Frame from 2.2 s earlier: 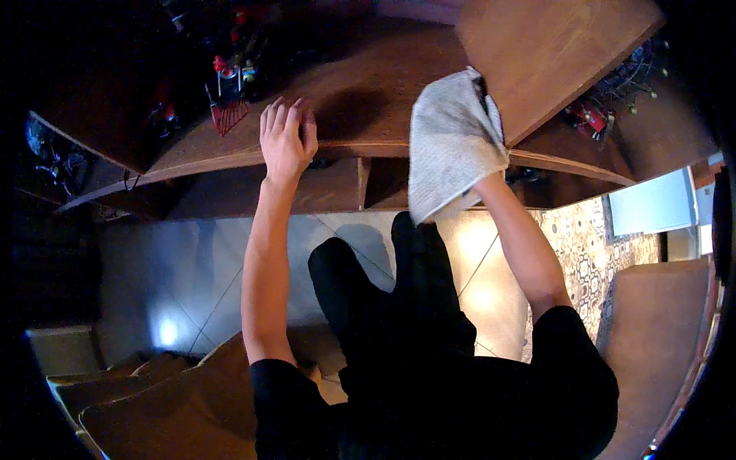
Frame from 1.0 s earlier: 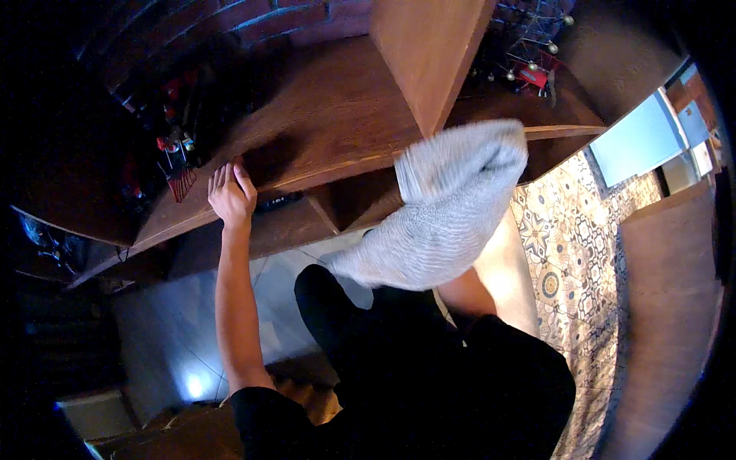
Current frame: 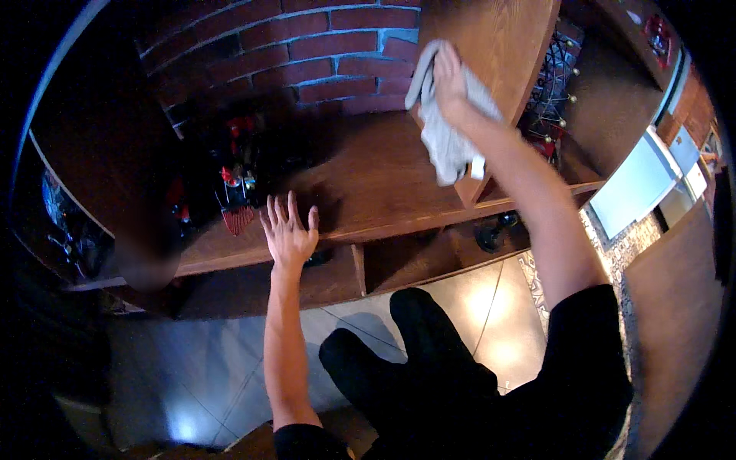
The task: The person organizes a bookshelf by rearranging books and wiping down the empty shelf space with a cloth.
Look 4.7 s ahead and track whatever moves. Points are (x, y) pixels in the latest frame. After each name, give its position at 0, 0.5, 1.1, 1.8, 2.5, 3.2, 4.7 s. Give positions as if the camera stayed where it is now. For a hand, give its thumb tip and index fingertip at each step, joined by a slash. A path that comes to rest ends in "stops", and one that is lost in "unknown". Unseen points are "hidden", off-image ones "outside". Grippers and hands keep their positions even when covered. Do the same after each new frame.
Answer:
light gray cleaning cloth: (445, 120) (436, 105) (482, 179) (565, 213) (562, 158) (562, 172) (607, 170)
left hand: (313, 209)/(288, 191) (311, 213)/(291, 198) (304, 212)/(287, 197) (272, 225)/(264, 208) (522, 190)/(522, 178) (519, 184)/(516, 170) (515, 189)/(511, 177)
right hand: (438, 90)/(432, 62) (440, 93)/(437, 65) (480, 179)/(476, 159) (575, 202)/(587, 201) (551, 144)/(549, 134) (556, 161)/(554, 149) (607, 169)/(608, 165)

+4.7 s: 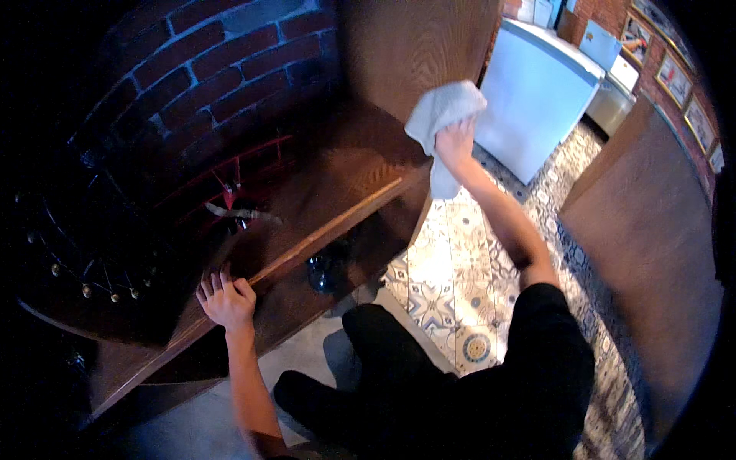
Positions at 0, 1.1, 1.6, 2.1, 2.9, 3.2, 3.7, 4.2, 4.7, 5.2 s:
light gray cleaning cloth: (445, 124) (394, 78) (430, 127) (355, 214) outside hidden hidden hidden hidden hidden
left hand: (231, 277)/(221, 262) (230, 279)/(215, 265) (229, 275)/(215, 262) (243, 281)/(234, 270) outside unknown
right hand: (442, 124)/(446, 116) (391, 39)/(391, 22) (399, 127)/(401, 114) (363, 207)/(363, 192) outside/(223, 459) unknown

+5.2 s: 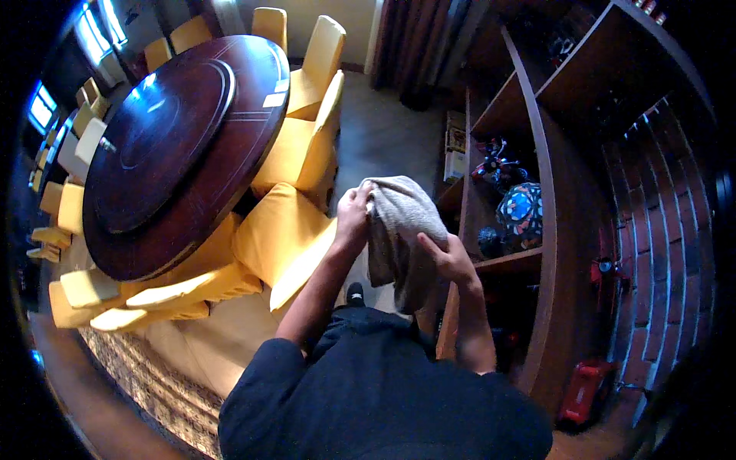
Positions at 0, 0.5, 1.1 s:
light gray cleaning cloth: (403, 236) (428, 143) (462, 75)
left hand: (367, 184)/(376, 192) (409, 136)/(391, 124) (441, 83)/(444, 74)
right hand: (421, 236)/(415, 231) (443, 122)/(439, 129) (471, 70)/(473, 73)

